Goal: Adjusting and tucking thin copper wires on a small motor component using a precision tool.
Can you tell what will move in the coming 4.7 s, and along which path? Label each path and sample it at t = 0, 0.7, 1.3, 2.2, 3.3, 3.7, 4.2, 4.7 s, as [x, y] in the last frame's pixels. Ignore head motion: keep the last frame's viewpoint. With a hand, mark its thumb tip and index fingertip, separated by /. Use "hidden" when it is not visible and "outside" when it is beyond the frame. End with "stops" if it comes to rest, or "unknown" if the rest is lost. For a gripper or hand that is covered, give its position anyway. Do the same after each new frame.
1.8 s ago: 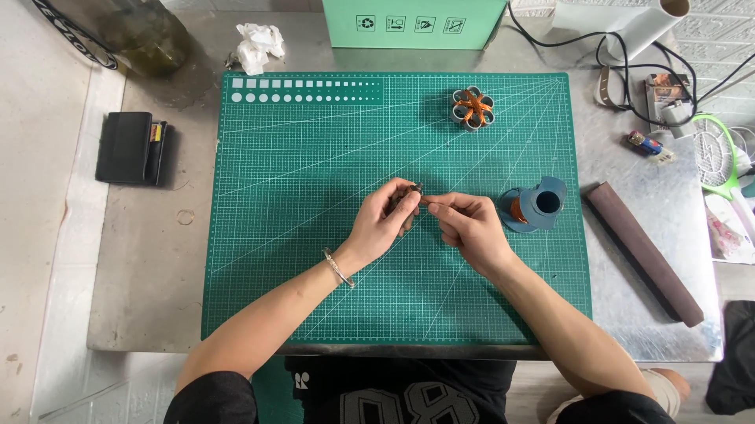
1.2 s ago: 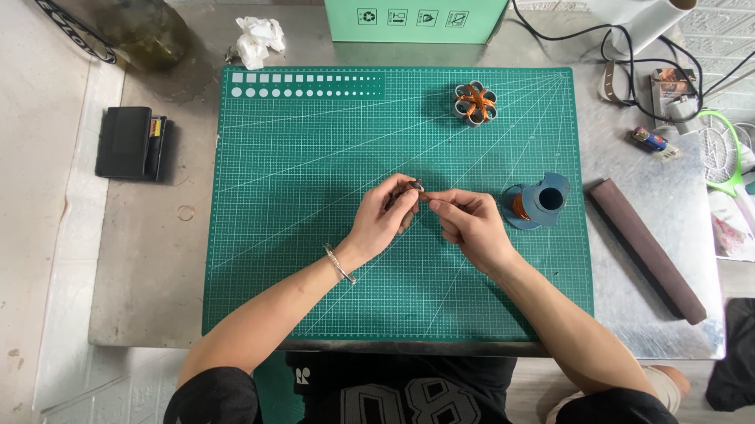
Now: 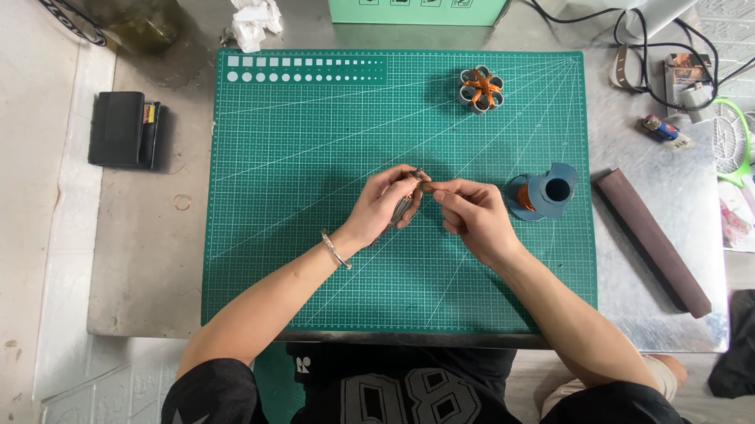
small motor armature: [406, 198] [414, 198] [411, 199] [410, 189] [415, 183] [412, 182] [410, 180] [411, 190]
left hand: [417, 179]/[430, 183] [418, 176]/[423, 188] [413, 177]/[416, 185] [429, 185]/[429, 177] [414, 178]/[425, 177] [414, 183]/[426, 183] [416, 180]/[425, 178] [405, 176]/[425, 167]

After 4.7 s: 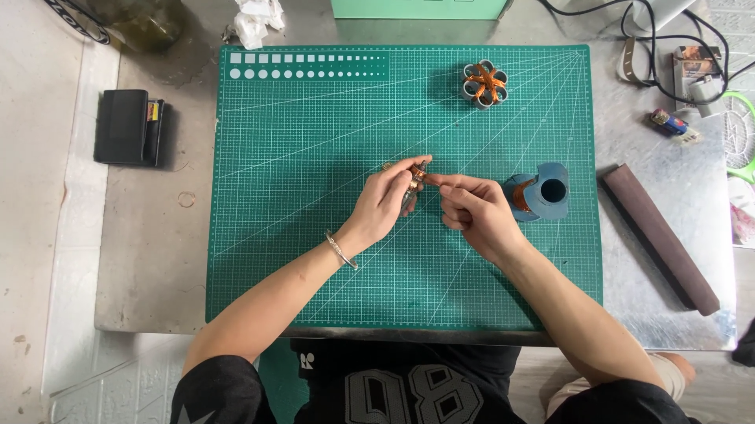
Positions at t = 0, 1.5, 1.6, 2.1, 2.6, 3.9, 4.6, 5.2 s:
left hand: [407, 172]/[428, 164] [421, 178]/[425, 163] [421, 179]/[426, 163] [418, 180]/[424, 166] [418, 178]/[423, 172] [414, 172]/[426, 162] [419, 177]/[423, 159] [408, 172]/[424, 163]

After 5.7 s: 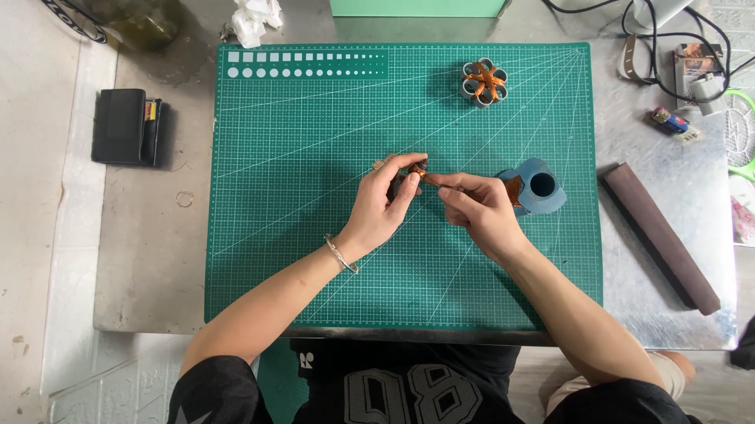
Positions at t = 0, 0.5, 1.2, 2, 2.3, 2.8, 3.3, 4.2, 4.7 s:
small motor armature: [409, 177] [412, 179] [406, 180] [409, 187] [409, 185] [385, 170] [379, 180] [360, 194] [358, 195]
thin copper wire strand: [429, 181] [431, 179] [433, 190] [441, 190] [440, 187] [434, 165] [427, 167] [409, 170] [407, 175]
left hand: [412, 174]/[425, 160] [413, 173]/[426, 159] [423, 180]/[429, 164] [428, 186]/[433, 169] [426, 184]/[433, 168] [403, 164]/[408, 146] [395, 159]/[399, 145] [377, 162]/[383, 148] [373, 166]/[382, 153]
right hand: [441, 193]/[429, 180] [442, 191]/[429, 179] [437, 196]/[436, 191] [450, 198]/[452, 198] [449, 195]/[456, 198] [463, 179]/[473, 177] [456, 182]/[469, 178] [451, 198]/[451, 189] [445, 203]/[451, 201]

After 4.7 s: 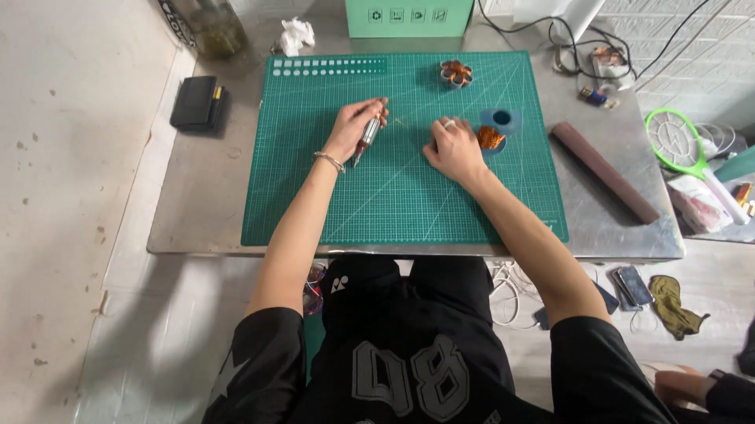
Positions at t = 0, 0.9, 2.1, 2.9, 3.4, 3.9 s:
small motor armature: [369, 133] [369, 130] [378, 208] [390, 212] [393, 210] [405, 198]
blue spool of copper wire: [495, 130] [495, 130] [486, 164] stops
thin copper wire strand: [405, 122] [403, 125] hidden hidden hidden [421, 180]
left hand: [381, 105]/[386, 101] [379, 102]/[387, 100] [390, 182]/[389, 169] [400, 184]/[400, 170] [403, 184]/[403, 171] [414, 170]/[415, 161]
right hand: [434, 146]/[439, 142] [411, 142]/[416, 117] [495, 168]/[498, 161] [390, 218]/[403, 185] [393, 214]/[403, 190] [422, 184]/[417, 179]

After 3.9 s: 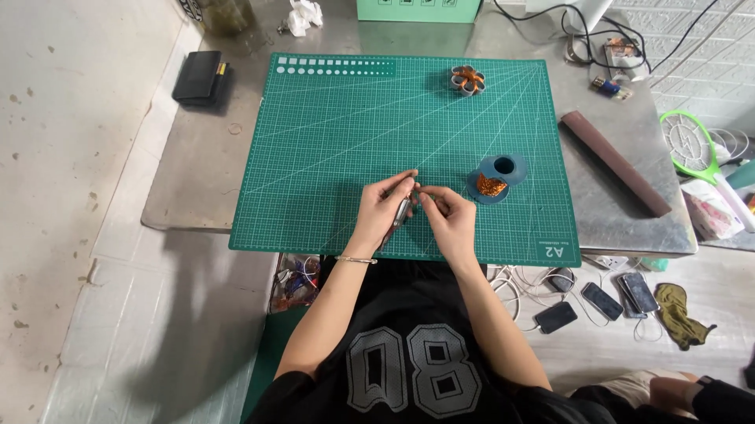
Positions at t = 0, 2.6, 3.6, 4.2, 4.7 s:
right hand: [421, 197]/[416, 192] outside/[746, 186] [423, 205]/[414, 201] [423, 195]/[419, 191] [418, 199]/[413, 194]

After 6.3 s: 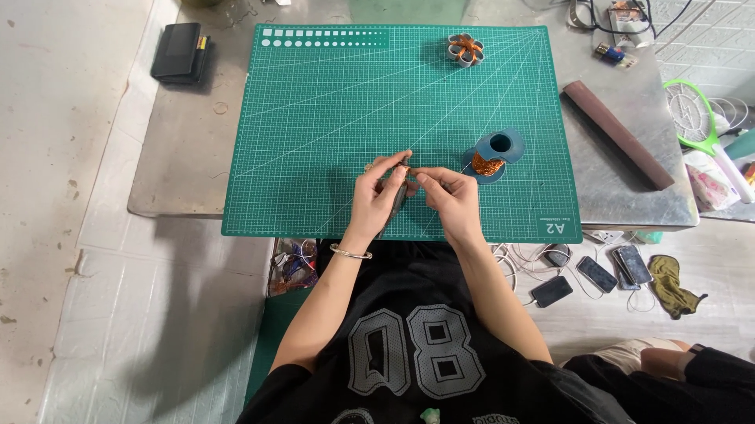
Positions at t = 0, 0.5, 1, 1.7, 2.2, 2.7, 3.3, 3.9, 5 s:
small motor armature: [400, 192] [400, 187] [399, 181] [397, 184] [402, 179] [401, 174] [401, 172] [394, 174] [362, 169]
left hand: [403, 169]/[411, 151] [398, 166]/[408, 150] [400, 171]/[411, 155] [394, 165]/[412, 152] [401, 165]/[412, 148] [405, 167]/[414, 147] [408, 167]/[413, 145] [411, 171]/[412, 148] [376, 163]/[375, 142]
right hand: [420, 177]/[413, 170] [416, 176]/[410, 168] [414, 175]/[407, 167] [415, 175]/[407, 168] [422, 165]/[413, 164] [426, 164]/[416, 166] [427, 165]/[416, 164] [422, 171]/[415, 165] [429, 164]/[425, 162]

